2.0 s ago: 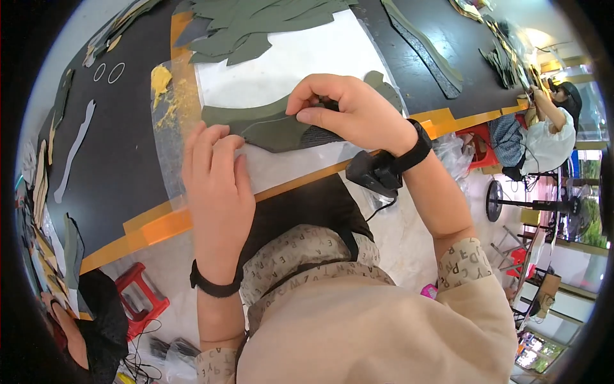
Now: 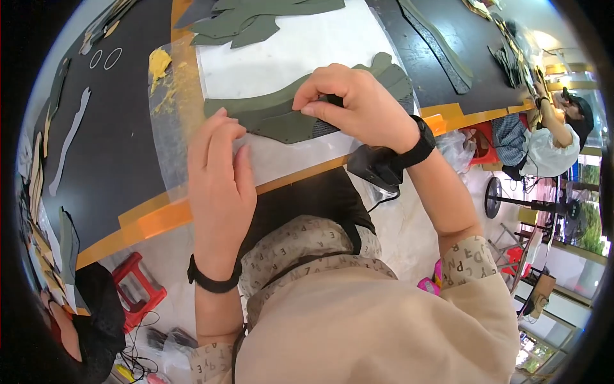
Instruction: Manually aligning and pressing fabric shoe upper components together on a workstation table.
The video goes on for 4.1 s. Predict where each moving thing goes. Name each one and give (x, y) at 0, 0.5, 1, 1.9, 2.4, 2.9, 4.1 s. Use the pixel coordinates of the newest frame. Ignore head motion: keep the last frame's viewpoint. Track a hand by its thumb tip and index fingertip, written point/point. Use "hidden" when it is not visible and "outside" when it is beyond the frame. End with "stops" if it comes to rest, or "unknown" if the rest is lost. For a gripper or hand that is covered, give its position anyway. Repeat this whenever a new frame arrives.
green fabric and mesh shoe upper: (296, 113) (294, 113) (296, 111) (287, 75) (227, 80) (65, 213) (67, 223)
green fabric and mesh shoe upper: (437, 48) (437, 48) (437, 48) (437, 48) (437, 48) (437, 48) (458, 44)
left hand: (238, 149)/(239, 130) (256, 156)/(257, 137) (250, 149)/(250, 137) (152, 122)/(164, 101) (140, 140)/(151, 117) (62, 272)/(63, 244) (210, 191)/(222, 182)
right hand: (310, 108)/(304, 104) (310, 111)/(305, 107) (300, 109)/(290, 87) (367, 71)/(362, 39) (332, 58)/(322, 49) (112, 170)/(99, 161) (484, 82)/(485, 67)

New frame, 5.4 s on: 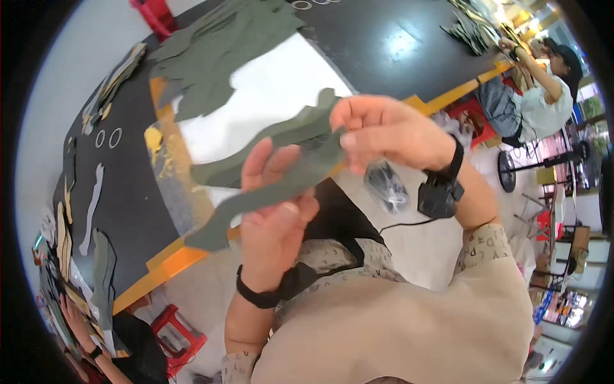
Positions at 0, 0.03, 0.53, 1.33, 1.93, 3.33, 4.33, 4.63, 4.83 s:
curved dark green fabric strip: (269, 195) (277, 196) (291, 190) (294, 180) (298, 181) (308, 179) (306, 171) (302, 175) (299, 175)
left hand: (295, 209)/(284, 161) (289, 203)/(278, 156) (329, 192)/(317, 176) (326, 185)/(306, 165) (324, 182)/(314, 163) (328, 169)/(317, 155) stops
right hand: (344, 139)/(336, 130) (352, 151)/(344, 141) (368, 129)/(357, 121) (362, 141)/(354, 135) (354, 140)/(360, 123) (357, 131)/(360, 121) (365, 133)/(367, 122) (364, 130)/(370, 116) (359, 129)/(366, 116)

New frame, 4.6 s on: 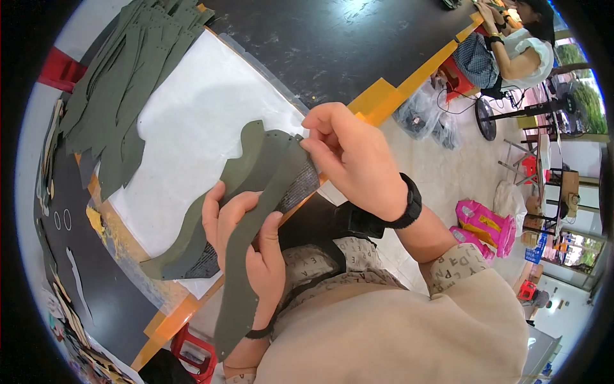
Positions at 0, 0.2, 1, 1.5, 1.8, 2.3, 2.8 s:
curved dark green fabric strip: (244, 233) (241, 232) (238, 228) (243, 224) (236, 222) (217, 215) (200, 251)
left hand: (275, 213)/(258, 200) (273, 213)/(259, 201) (270, 209)/(256, 200) (272, 202)/(256, 193) (241, 229)/(222, 217) (198, 261)/(185, 237) (177, 264)/(164, 250)
right hand: (311, 146)/(315, 126) (305, 143)/(310, 125) (301, 140)/(304, 125) (289, 150)/(287, 137) (285, 154)/(285, 135) (277, 143)/(269, 138) (203, 234)/(192, 228)

